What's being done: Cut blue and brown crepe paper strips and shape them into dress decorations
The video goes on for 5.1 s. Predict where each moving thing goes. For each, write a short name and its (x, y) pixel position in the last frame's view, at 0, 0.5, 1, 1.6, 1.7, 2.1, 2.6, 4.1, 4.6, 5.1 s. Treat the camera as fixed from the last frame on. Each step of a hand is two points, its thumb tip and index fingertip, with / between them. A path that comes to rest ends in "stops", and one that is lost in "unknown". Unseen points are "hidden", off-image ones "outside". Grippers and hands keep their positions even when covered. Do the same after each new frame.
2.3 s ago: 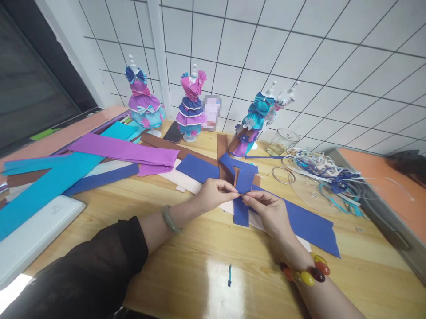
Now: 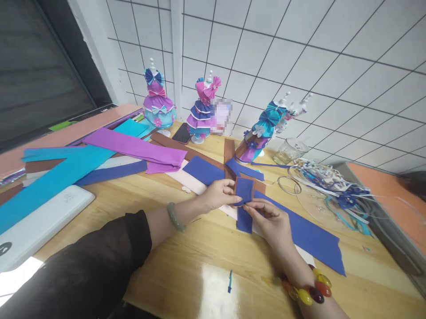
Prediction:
small layered blue and brown crepe paper piece: (243, 192) (246, 191) (251, 188) (249, 188) stops
left hand: (246, 201)/(242, 190) (244, 199)/(239, 186) (249, 203)/(244, 195) (246, 203)/(245, 201) (246, 203)/(245, 201) (246, 203)/(244, 201) (246, 202)/(243, 202) (246, 204)/(250, 201) stops
right hand: (247, 208)/(246, 207) (250, 207)/(248, 206) (253, 204)/(252, 203) (251, 205)/(251, 203) (251, 205)/(251, 203) (250, 205)/(252, 203) (252, 206)/(253, 203) (250, 205)/(251, 200) (248, 207)/(248, 200) (250, 206)/(246, 200)

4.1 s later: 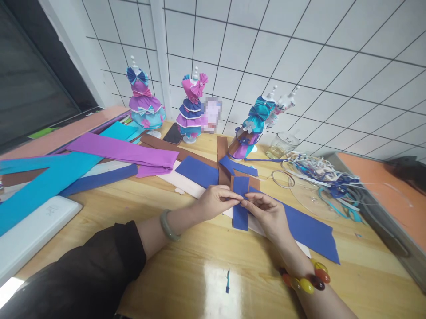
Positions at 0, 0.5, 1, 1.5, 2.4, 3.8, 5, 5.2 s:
small layered blue and brown crepe paper piece: (240, 187) (239, 187) (241, 186) (242, 187) (241, 189) (233, 197) (233, 199) (232, 200)
left hand: (240, 202)/(244, 199) (241, 202)/(243, 199) (239, 201)/(241, 198) (238, 200)/(241, 198) (237, 199)/(239, 199) (236, 194)/(233, 180) stops
right hand: (244, 203)/(245, 197) (242, 204)/(242, 197) (244, 204)/(240, 198) (246, 204)/(242, 198) (245, 203)/(245, 199) (241, 210)/(236, 205) (241, 211)/(235, 207) (240, 212)/(234, 209)

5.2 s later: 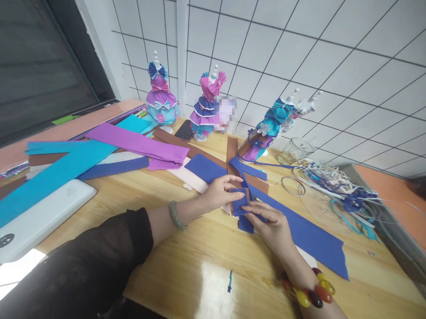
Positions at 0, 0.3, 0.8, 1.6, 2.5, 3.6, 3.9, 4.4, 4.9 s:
small layered blue and brown crepe paper piece: (240, 201) (240, 203) (253, 192) (251, 191) (252, 190) (251, 192) stops
left hand: (245, 195)/(244, 182) (245, 194)/(244, 182) (252, 205)/(248, 188) (250, 204)/(251, 203) (251, 202)/(248, 201) (251, 205)/(245, 202) (254, 206)/(244, 201) (247, 206)/(249, 201) (246, 206)/(249, 203)
right hand: (248, 213)/(242, 210) (247, 213)/(242, 210) (257, 206)/(255, 202) (253, 207)/(254, 201) (256, 206)/(257, 202) (252, 207)/(254, 203) (252, 207)/(254, 203) (251, 208)/(251, 202) (250, 208)/(250, 202)

